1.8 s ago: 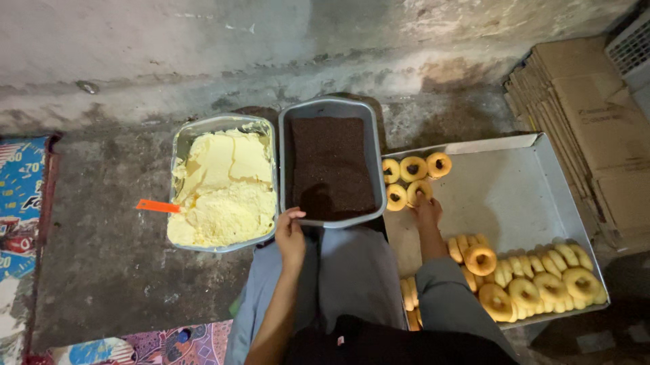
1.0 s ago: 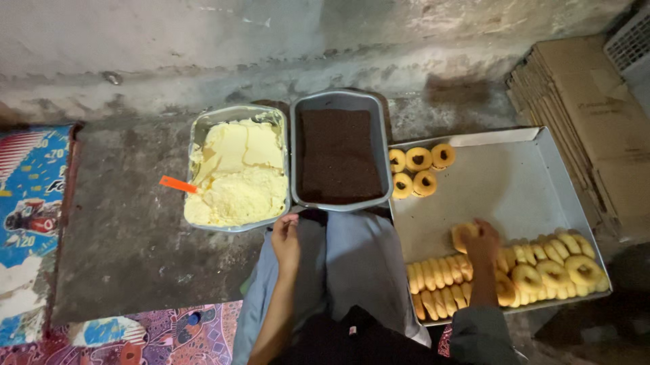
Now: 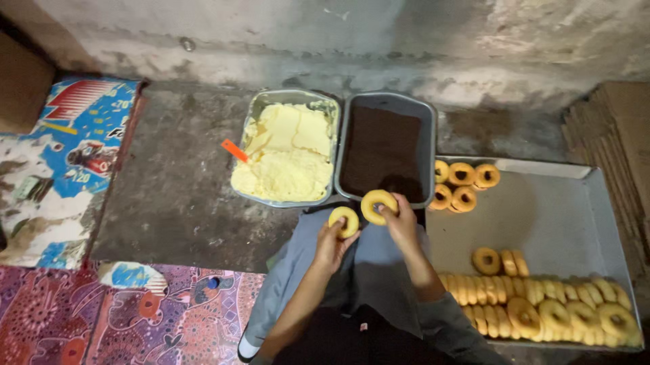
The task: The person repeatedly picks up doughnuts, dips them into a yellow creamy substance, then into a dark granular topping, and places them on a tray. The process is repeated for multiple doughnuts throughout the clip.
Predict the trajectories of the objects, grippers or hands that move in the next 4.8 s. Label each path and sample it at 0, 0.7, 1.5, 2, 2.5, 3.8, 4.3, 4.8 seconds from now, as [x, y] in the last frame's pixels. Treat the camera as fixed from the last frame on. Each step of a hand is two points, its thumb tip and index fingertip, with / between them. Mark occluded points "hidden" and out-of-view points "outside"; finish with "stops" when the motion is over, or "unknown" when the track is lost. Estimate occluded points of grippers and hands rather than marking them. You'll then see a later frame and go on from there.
golden ring doughnut: [379, 207] [312, 172] [275, 196] [280, 202] [316, 194] [400, 171] [410, 172] [494, 209]
golden ring doughnut: [343, 222] [250, 202] [273, 215] [278, 217] [293, 215] [372, 168] [407, 174] hidden
left hand: [341, 217]/[347, 214] [257, 211]/[247, 205] [258, 213]/[273, 203] [265, 210]/[279, 199] [273, 212]/[293, 202] [361, 169]/[370, 163] [391, 172]/[391, 171] [342, 199]/[344, 192]
right hand: [380, 206]/[385, 195] [312, 184]/[312, 169] [279, 210]/[272, 198] [284, 218]/[277, 206] [319, 212]/[313, 195] [406, 174]/[410, 163] [427, 173]/[424, 167] [503, 203]/[502, 207]

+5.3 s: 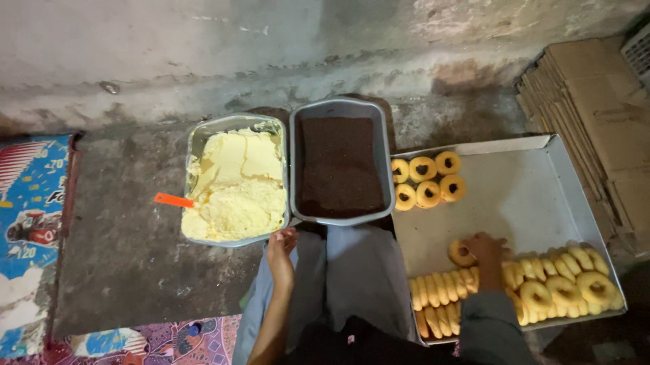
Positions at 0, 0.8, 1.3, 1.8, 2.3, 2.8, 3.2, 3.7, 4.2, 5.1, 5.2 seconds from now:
golden ring doughnut: [481, 249] [299, 235] [228, 263] [223, 214] [236, 210] [232, 232] [289, 194] [359, 183] [325, 182] [405, 222] [405, 221]
golden ring doughnut: [404, 242] [286, 240] [235, 255] [238, 241] [245, 239] [238, 236] [276, 231] [328, 185] [325, 192] hidden hidden
left hand: [277, 235]/[288, 234] [246, 247]/[270, 233] [202, 265]/[207, 253] [189, 252]/[207, 240] [205, 252]/[217, 237] [200, 252]/[213, 236] [240, 239]/[254, 228] [320, 193]/[319, 182] [309, 191]/[317, 181] [285, 232]/[284, 224] [281, 236]/[280, 227]
right hand: [467, 239]/[489, 232] [303, 232]/[295, 221] [227, 285]/[218, 271] [215, 228]/[208, 222] [226, 226]/[217, 222] [225, 251]/[212, 246] [284, 200]/[280, 193] [365, 182]/[362, 178] [325, 189]/[320, 181] [406, 224]/[414, 223] [406, 227]/[416, 224]

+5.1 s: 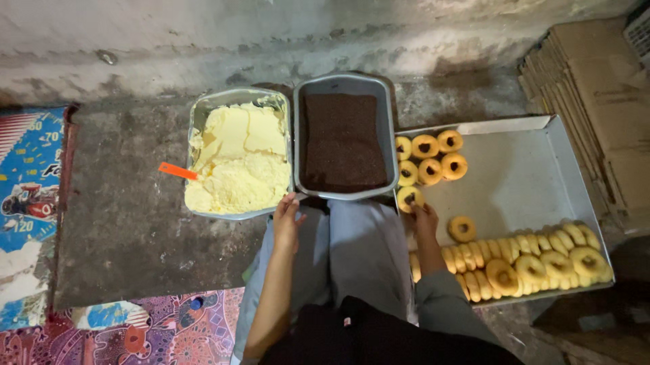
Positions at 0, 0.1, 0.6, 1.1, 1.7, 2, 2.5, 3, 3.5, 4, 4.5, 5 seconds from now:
golden ring doughnut: [462, 228] [462, 228] [464, 230] [476, 252] [278, 219] [246, 197] [226, 207] [224, 209] [222, 214] [233, 212] [237, 214] [236, 207]
golden ring doughnut: [501, 276] [501, 276] [501, 276] [394, 249] [282, 221] [255, 228] [245, 221] [249, 224] [246, 221] [247, 219] [246, 210] [253, 215]
left hand: [294, 203]/[293, 195] [291, 206]/[289, 198] [292, 215]/[291, 207] [302, 218]/[303, 212] [250, 222]/[273, 214] [215, 233]/[233, 223] [208, 223]/[224, 211] [211, 223]/[225, 213] [204, 225]/[221, 211] [203, 226]/[223, 214] [215, 229]/[222, 226] [213, 230]/[226, 215]
right hand: [413, 198]/[420, 197] [413, 201]/[422, 199] [467, 229]/[483, 224] [485, 250]/[503, 245] [278, 244]/[275, 224] [243, 213]/[234, 205] [232, 222]/[221, 216] [227, 224]/[215, 217] [229, 230]/[214, 223] [239, 232]/[220, 226] [235, 220]/[235, 205] [242, 225]/[226, 212]

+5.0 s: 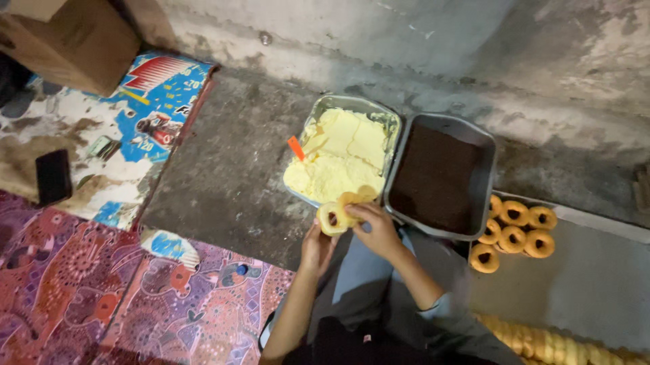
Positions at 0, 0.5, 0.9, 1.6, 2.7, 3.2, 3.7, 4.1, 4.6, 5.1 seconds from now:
golden ring doughnut: [349, 208] [434, 214] [452, 217] [456, 209] [514, 272] stops
golden ring doughnut: [332, 218] [415, 208] [426, 190] [454, 204] hidden hidden hidden hidden hidden hidden
golden ring doughnut: outside outside outside outside hidden outside [599, 341] [431, 273] [330, 227] [317, 219]
golden ring doughnut: outside outside outside outside outside outside [625, 362] [456, 267] [353, 199] [326, 207]
left hand: [316, 219]/[329, 211] [413, 205]/[412, 209] [423, 194]/[421, 192] [440, 204]/[444, 204] [391, 228]/[385, 217] [394, 231]/[389, 223] [441, 261]/[438, 255] [435, 273]/[434, 270] [315, 220]/[329, 215] [304, 208]/[321, 202]
right hand: [352, 226]/[346, 210] [441, 211]/[441, 201] [479, 216]/[477, 213] [476, 209]/[475, 200] outside outside [589, 329]/[627, 340] [478, 265]/[462, 256] [353, 211]/[355, 198] [334, 218]/[330, 207]

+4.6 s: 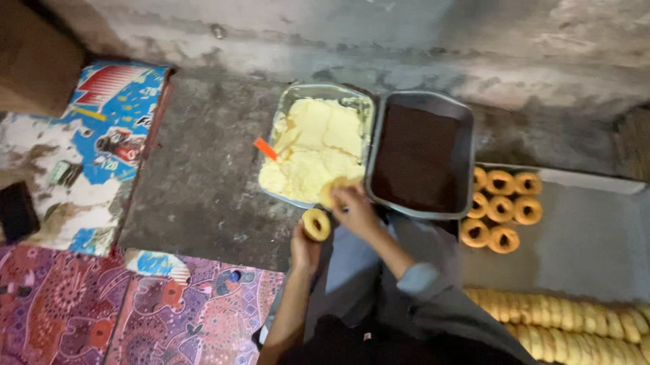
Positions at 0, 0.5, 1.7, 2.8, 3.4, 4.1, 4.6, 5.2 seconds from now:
golden ring doughnut: [316, 224] [297, 217] [372, 205] [462, 180] hidden hidden hidden hidden
golden ring doughnut: [335, 194] [311, 206] [402, 180] [443, 183] [539, 250] [530, 238] stops
golden ring doughnut: outside outside outside outside outside outside [463, 318] [463, 312]
left hand: [299, 220]/[313, 212] [286, 208]/[303, 200] [353, 203]/[366, 197] [427, 182]/[428, 180] [412, 198]/[398, 179] [381, 216]/[372, 205] [384, 220]/[378, 210] [391, 248]/[393, 245]
right hand: [335, 207]/[335, 193] [317, 216]/[311, 206] [405, 191]/[406, 180] [466, 184]/[464, 177] [562, 243]/[554, 246] [635, 317]/outside [478, 315]/[483, 295] [467, 308]/[474, 297]

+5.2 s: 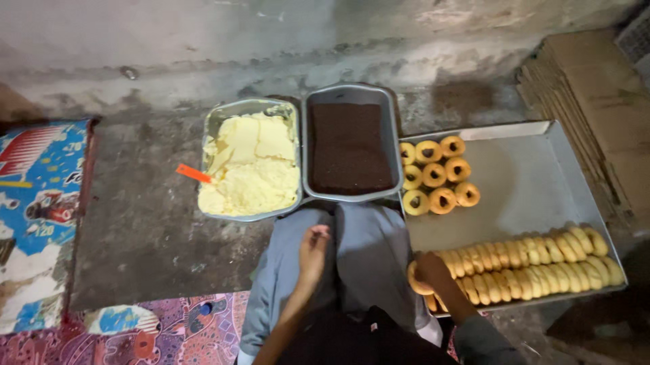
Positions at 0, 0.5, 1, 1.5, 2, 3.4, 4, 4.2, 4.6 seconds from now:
golden ring doughnut: [419, 277] [346, 243] [253, 225] [238, 219] [235, 210] [363, 173] [363, 158] [437, 152] [476, 153]
golden ring doughnut: hidden [338, 226] [240, 231] [232, 230] [230, 227] [329, 166] [356, 161] [432, 152] hidden
left hand: [325, 235]/[326, 231] [342, 252]/[332, 235] [225, 226]/[238, 220] [214, 225]/[232, 213] [211, 227]/[227, 214] [329, 171]/[326, 166] [343, 164]/[351, 161] [348, 163]/[333, 146] [310, 180]/[299, 169]
right hand: [413, 271]/[417, 258] [348, 241]/[344, 222] [257, 232]/[250, 221] [241, 224]/[235, 219] [238, 218]/[228, 214] [374, 166]/[372, 161] [377, 152]/[376, 147] [451, 149]/[444, 148] [480, 143]/[482, 147]

